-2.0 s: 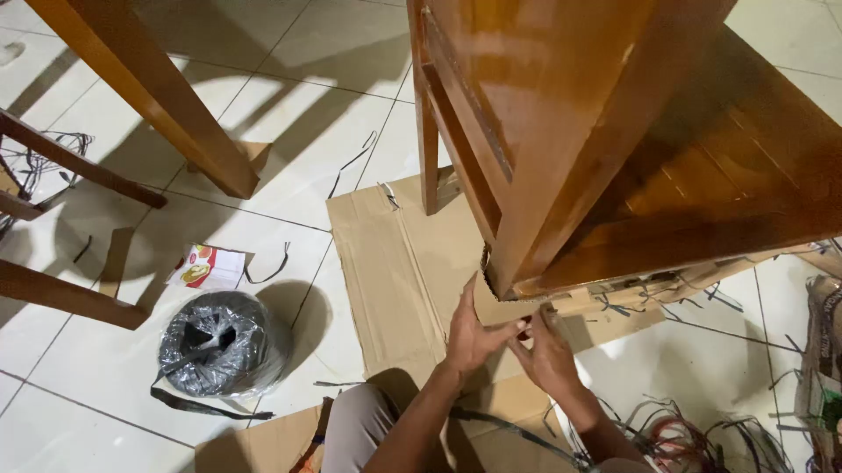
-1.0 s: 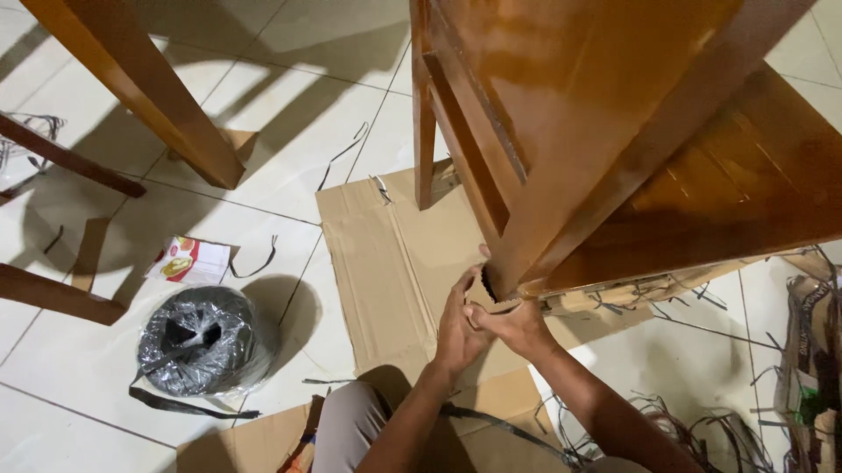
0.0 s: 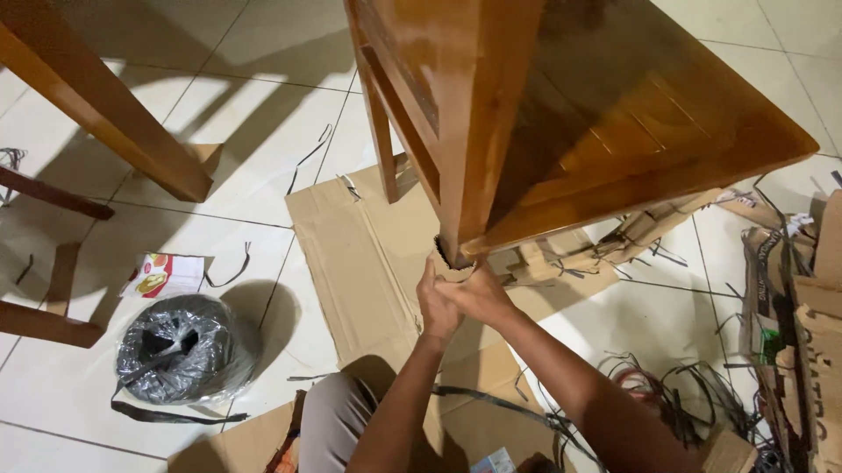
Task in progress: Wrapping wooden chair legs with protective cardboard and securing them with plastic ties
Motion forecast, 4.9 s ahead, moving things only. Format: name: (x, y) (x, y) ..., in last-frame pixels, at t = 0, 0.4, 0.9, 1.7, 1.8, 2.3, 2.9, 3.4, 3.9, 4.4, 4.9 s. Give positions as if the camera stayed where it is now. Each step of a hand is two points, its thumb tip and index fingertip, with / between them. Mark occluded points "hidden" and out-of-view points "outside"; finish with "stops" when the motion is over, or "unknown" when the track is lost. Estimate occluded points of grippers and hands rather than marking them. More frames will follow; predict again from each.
small brown cardboard piece: (450, 269) (447, 275) (445, 287) (444, 346) (466, 345) (487, 302) (442, 283) (453, 282) (451, 281) (452, 276) (450, 268)
left hand: (465, 280)/(438, 253) (479, 280)/(457, 264) (470, 308)/(437, 265) (439, 368)/(424, 368) (448, 379)/(436, 369) (450, 343)/(448, 340) (421, 306)/(422, 294) (477, 304)/(418, 255) (482, 283)/(444, 250) (462, 288)/(443, 263) (462, 284)/(439, 247)
right hand: (440, 290)/(444, 252) (502, 300)/(506, 289) (467, 325)/(476, 310) (519, 363)/(510, 351) (518, 348)/(499, 339) (492, 349)/(476, 339) (467, 309)/(500, 271) (470, 308)/(472, 276) (481, 307)/(487, 282) (436, 291)/(468, 255) (430, 278)/(440, 245)

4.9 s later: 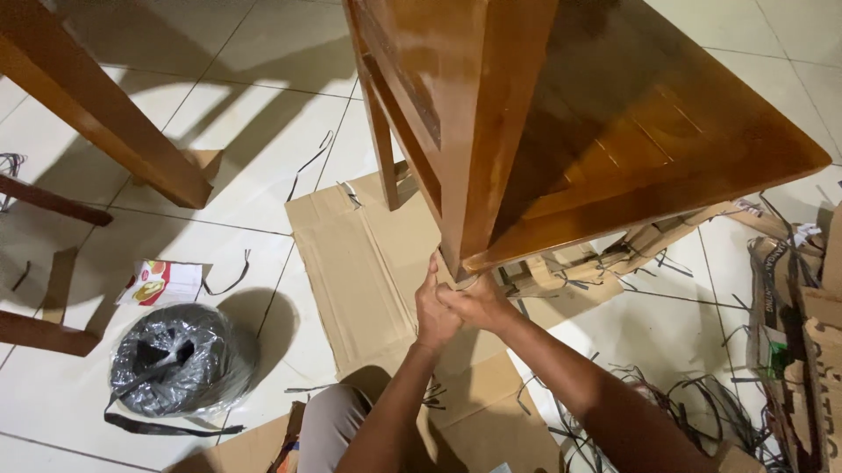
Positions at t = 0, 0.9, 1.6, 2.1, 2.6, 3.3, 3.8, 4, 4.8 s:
small brown cardboard piece: (451, 279) (455, 287) (455, 293) (450, 300) (449, 300) (449, 294) (446, 288) stops
long black plastic tie: (543, 341) (543, 341) (543, 341) (543, 341) (543, 341) (543, 341) (550, 350) (589, 383) (642, 357)
left hand: (463, 294)/(441, 256) (479, 289)/(462, 265) (479, 296)/(462, 266) (476, 300)/(463, 278) (471, 300)/(458, 278) (469, 303)/(456, 279) (471, 297)/(458, 267) stops
right hand: (431, 288)/(442, 255) (453, 355)/(476, 301) (472, 347)/(477, 331) (429, 337)/(451, 307) (432, 329)/(443, 303) (460, 364)/(465, 346) (535, 371)/(530, 358) (564, 349)/(561, 350) (559, 382)/(562, 369)

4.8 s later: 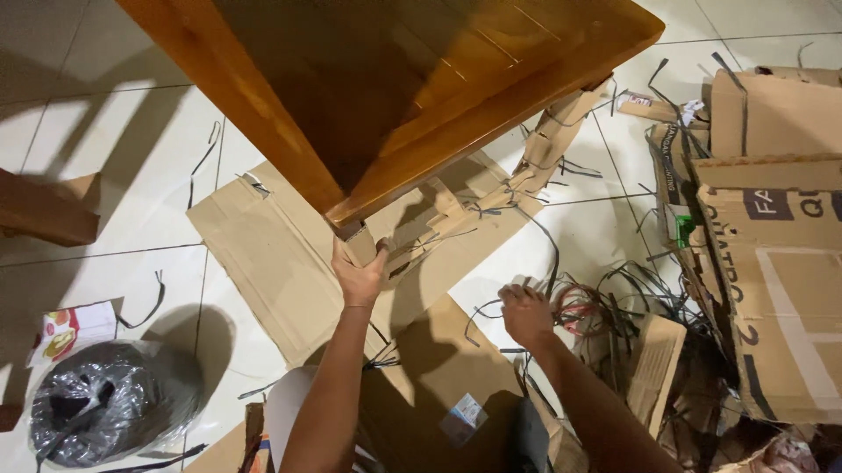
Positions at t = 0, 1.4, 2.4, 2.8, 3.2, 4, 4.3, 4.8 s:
black plastic tie: hidden (463, 288) (463, 288) (521, 322) (520, 322) (500, 316) (515, 292) (496, 258)
left hand: (390, 244)/(367, 228) (391, 247)/(365, 227) (467, 343)/(457, 327) (484, 359)/(483, 347) (483, 361)/(484, 348) (483, 350)/(496, 356) (433, 333)/(431, 351) (445, 337)/(454, 346)
right hand: (503, 307)/(503, 295) (510, 271)/(513, 272) (606, 337)/(587, 337) (559, 329)/(554, 317) (548, 313)/(539, 315) (513, 283)/(509, 280) (605, 247)/(593, 240) (539, 318)/(546, 318)

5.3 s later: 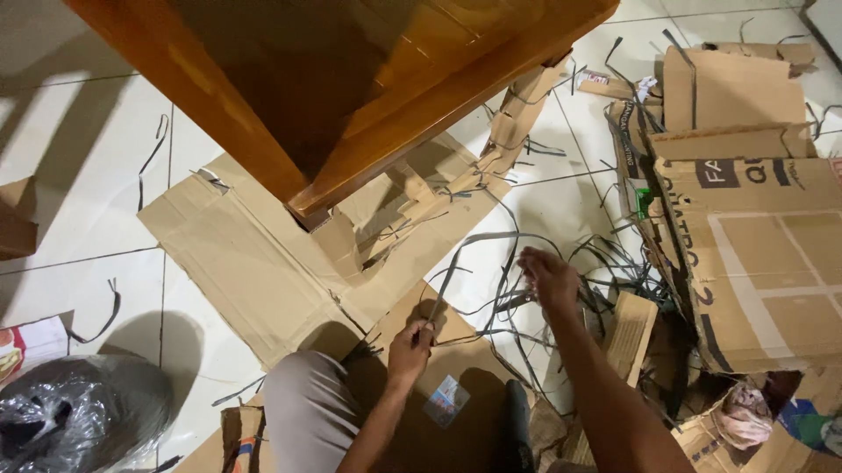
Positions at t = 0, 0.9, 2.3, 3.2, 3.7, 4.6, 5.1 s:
black plastic tie: (467, 240) (448, 328) (364, 225) (323, 234) (295, 240) (333, 255) (341, 260)
left hand: (427, 329)/(434, 331) (439, 329)/(435, 295) (360, 251)/(329, 211) (347, 249)/(338, 220) (291, 268)/(275, 220) (312, 257)/(316, 262) (330, 263)/(328, 266)
right hand: (527, 259)/(524, 251) (428, 280)/(415, 273) (364, 225)/(358, 222) (304, 263)/(317, 226) (302, 246)/(317, 252) (330, 255)/(332, 236) (352, 251)/(353, 242)

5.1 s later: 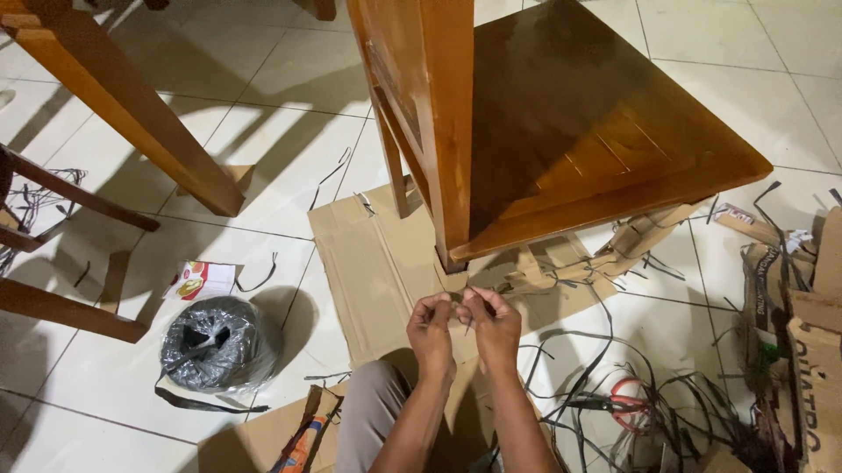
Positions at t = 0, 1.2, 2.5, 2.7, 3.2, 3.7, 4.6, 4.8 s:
right hand: (468, 295)/(470, 288) (440, 301)/(447, 294) (458, 303)/(452, 305) (459, 307)/(456, 309) (458, 305)/(447, 294) (457, 302)/(456, 299) (451, 300)/(445, 298) (451, 304)/(445, 297)

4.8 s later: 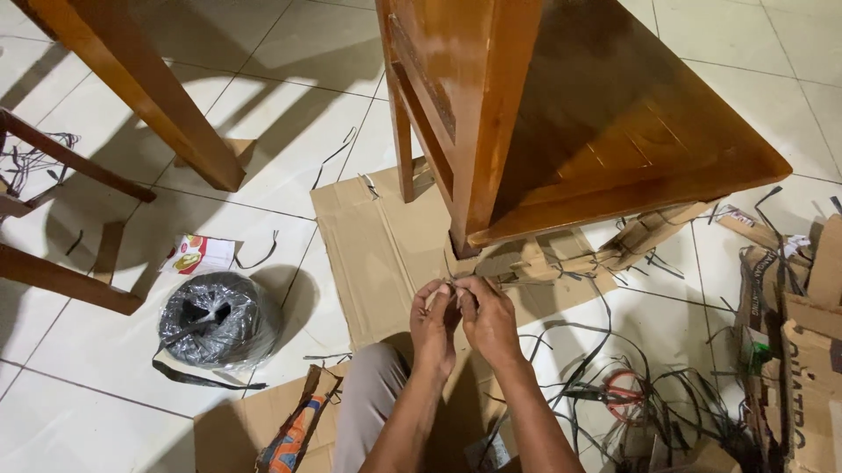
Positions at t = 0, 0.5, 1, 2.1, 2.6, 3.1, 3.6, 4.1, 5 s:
left hand: (447, 286)/(442, 284) (447, 279)/(446, 280) (444, 271)/(444, 276) (441, 272)/(443, 281) (441, 278)/(448, 284) (438, 278)/(446, 283) (439, 268)/(442, 277) (440, 271)/(442, 279) (441, 277)/(444, 281)
right hand: (462, 290)/(455, 283) (463, 293)/(463, 288) (466, 298)/(458, 283) (471, 301)/(469, 298) (466, 285)/(468, 284) (469, 297)/(466, 298) (473, 305)/(460, 309) (503, 286)/(507, 268) (464, 288)/(461, 284)

